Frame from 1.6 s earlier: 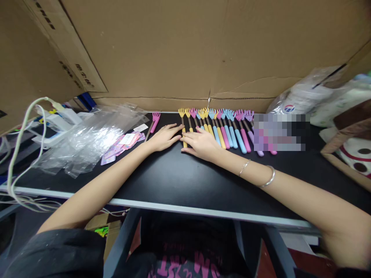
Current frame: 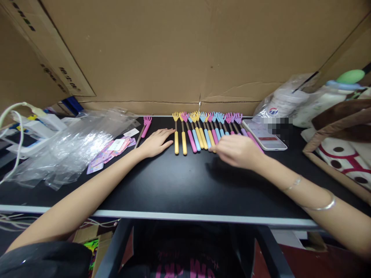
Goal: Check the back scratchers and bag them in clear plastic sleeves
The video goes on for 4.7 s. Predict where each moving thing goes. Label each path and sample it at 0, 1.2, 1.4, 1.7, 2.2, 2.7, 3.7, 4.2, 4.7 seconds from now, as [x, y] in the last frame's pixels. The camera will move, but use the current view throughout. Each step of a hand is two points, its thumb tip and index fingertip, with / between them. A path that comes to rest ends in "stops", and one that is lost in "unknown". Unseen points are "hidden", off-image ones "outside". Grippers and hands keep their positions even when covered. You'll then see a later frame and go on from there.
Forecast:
pink back scratcher claw with metal shaft: [143, 129] [143, 129] [143, 129] [143, 129] [143, 129] [145, 133] [188, 127] [202, 145] [190, 133]
pink back scratcher handle: [146, 130] [146, 130] [146, 130] [146, 130] [146, 130] [150, 129] [184, 130] [203, 148] [218, 141]
left hand: [173, 141]/[175, 132] [173, 143]/[175, 132] [173, 143]/[175, 133] [173, 143]/[175, 134] [145, 122]/[146, 121] [152, 133]/[149, 127] [182, 135]/[186, 129] [191, 150]/[201, 143] [188, 141]/[190, 138]
right hand: [218, 150]/[213, 151] [268, 117]/[266, 121] [268, 118]/[266, 123] [263, 121]/[260, 124] [255, 124]/[256, 124] [251, 125]/[251, 125] [207, 147]/[201, 145] [197, 145]/[193, 152] [215, 133]/[213, 141]

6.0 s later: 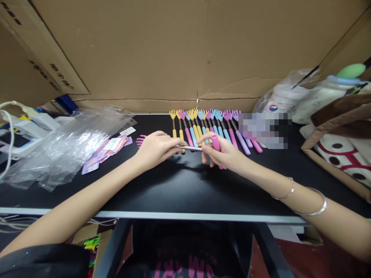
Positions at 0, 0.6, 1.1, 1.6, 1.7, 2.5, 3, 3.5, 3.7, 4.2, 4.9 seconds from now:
pink back scratcher handle: [218, 151] [230, 133] [224, 144] [223, 146] [223, 146] [223, 144] [222, 149] [221, 153] [221, 154] [221, 150] [223, 150]
left hand: [184, 149]/[184, 145] [179, 142]/[179, 138] [181, 143]/[181, 139] [181, 146]/[183, 141] [181, 147]/[183, 142] [182, 147]/[184, 156] [181, 145]/[185, 139] [180, 145]/[185, 139] [181, 147]/[184, 141] [179, 146]/[179, 143] [181, 148]/[182, 145]
right hand: [199, 146]/[198, 145] [223, 132]/[219, 134] [209, 144]/[213, 146] [209, 146]/[210, 146] [210, 145]/[209, 145] [214, 141]/[209, 141] [205, 148]/[206, 148] [206, 155]/[202, 157] [205, 156]/[205, 159] [206, 148]/[213, 148] [209, 146]/[214, 149]

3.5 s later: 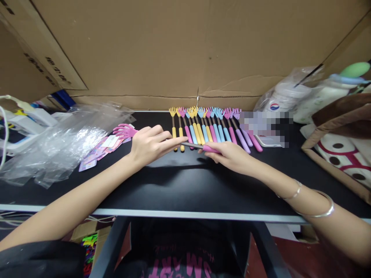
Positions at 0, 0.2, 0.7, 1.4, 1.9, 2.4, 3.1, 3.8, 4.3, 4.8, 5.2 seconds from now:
pink back scratcher claw with metal shaft: [162, 139] [163, 141] [164, 140] [166, 142] [163, 140] [162, 142] [165, 143] [169, 147] [167, 145] [164, 143] [164, 145]
left hand: [179, 143]/[184, 137] [181, 144]/[184, 139] [179, 144]/[178, 141] [180, 146]/[181, 143] [179, 144]/[185, 138] [180, 146]/[185, 139] [180, 147]/[181, 143] [181, 147]/[183, 153] [182, 145]/[181, 150] [183, 148]/[185, 140] [184, 150]/[187, 143]
right hand: [206, 153]/[201, 155] [204, 155]/[204, 158] [206, 146]/[212, 147] [209, 144]/[213, 147] [203, 152]/[206, 155] [204, 151]/[204, 157] [205, 149]/[207, 148] [208, 146]/[206, 142] [206, 146]/[205, 141] [204, 151]/[202, 161] [204, 153]/[204, 167]

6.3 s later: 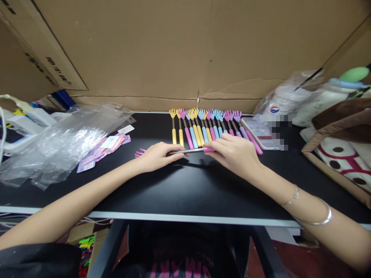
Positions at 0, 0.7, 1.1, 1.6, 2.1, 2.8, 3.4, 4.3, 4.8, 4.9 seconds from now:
pink back scratcher claw with metal shaft: [170, 152] [168, 143] [167, 141] [171, 135] [170, 138] [167, 139] [168, 140] [168, 141] stops
pink back scratcher handle: [221, 148] [221, 147] [221, 147] [224, 136] [222, 143] [219, 148] [220, 147] [220, 146] [217, 148] [217, 148]
left hand: [185, 155]/[186, 155] [180, 145]/[183, 142] [179, 143]/[182, 140] [175, 136]/[176, 133] [175, 138]/[173, 139] [174, 137]/[171, 140] [175, 142]/[174, 140] [178, 142]/[179, 139] stops
right hand: [205, 150]/[208, 147] [206, 147]/[208, 146] [206, 147]/[210, 147] [215, 138]/[220, 136] [211, 143]/[214, 142] [208, 148]/[203, 146] [209, 147]/[207, 145] [208, 146]/[210, 143] [208, 148]/[212, 148] [207, 149]/[212, 149]

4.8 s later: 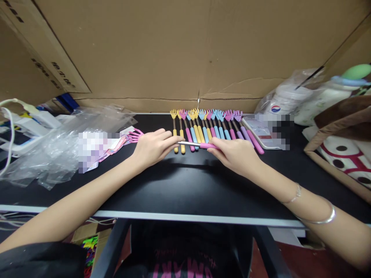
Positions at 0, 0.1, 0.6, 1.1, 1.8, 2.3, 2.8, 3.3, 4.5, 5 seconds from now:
pink back scratcher claw with metal shaft: [166, 141] [166, 141] [167, 145] [167, 146] [166, 144] [164, 147] [165, 147] [170, 150] [173, 141] [178, 148]
pink back scratcher handle: [218, 148] [218, 148] [217, 150] [217, 149] [219, 148] [218, 156] [217, 155] [220, 152] [226, 147] [232, 156]
left hand: [179, 143]/[180, 138] [178, 144]/[180, 139] [178, 148]/[179, 146] [178, 148]/[178, 149] [181, 147]/[181, 143] [181, 149]/[184, 144] [181, 150]/[181, 147] [183, 152]/[181, 152] [178, 142]/[176, 138] [182, 149]/[181, 145]
right hand: [208, 148]/[213, 147] [208, 149]/[213, 148] [206, 151]/[209, 149] [205, 151]/[207, 147] [208, 151]/[207, 145] [205, 154]/[208, 164] [204, 156]/[202, 158] [207, 152]/[213, 151] [212, 148]/[217, 148] [217, 157]/[222, 168]

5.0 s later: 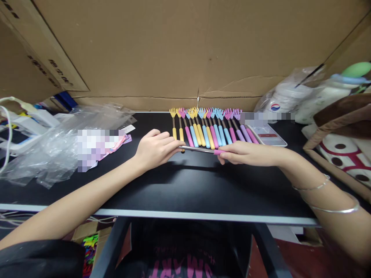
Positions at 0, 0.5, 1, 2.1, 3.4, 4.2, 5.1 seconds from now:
pink back scratcher claw with metal shaft: [178, 147] [178, 149] [180, 149] [171, 132] [174, 142] [176, 142] [175, 146]
pink back scratcher handle: [232, 154] [229, 144] [230, 142] [228, 135] [227, 142] [228, 139] [225, 151]
left hand: [182, 147]/[181, 144] [181, 149]/[180, 149] [183, 150]/[182, 151] [171, 132]/[172, 129] [174, 142]/[173, 142] [177, 141]/[177, 144] [180, 148]/[179, 144]
right hand: [217, 155]/[221, 166] [215, 147]/[218, 145] [215, 144]/[221, 141] [217, 138]/[222, 134] [212, 142]/[217, 145] [214, 140]/[216, 139] [208, 149]/[212, 158]

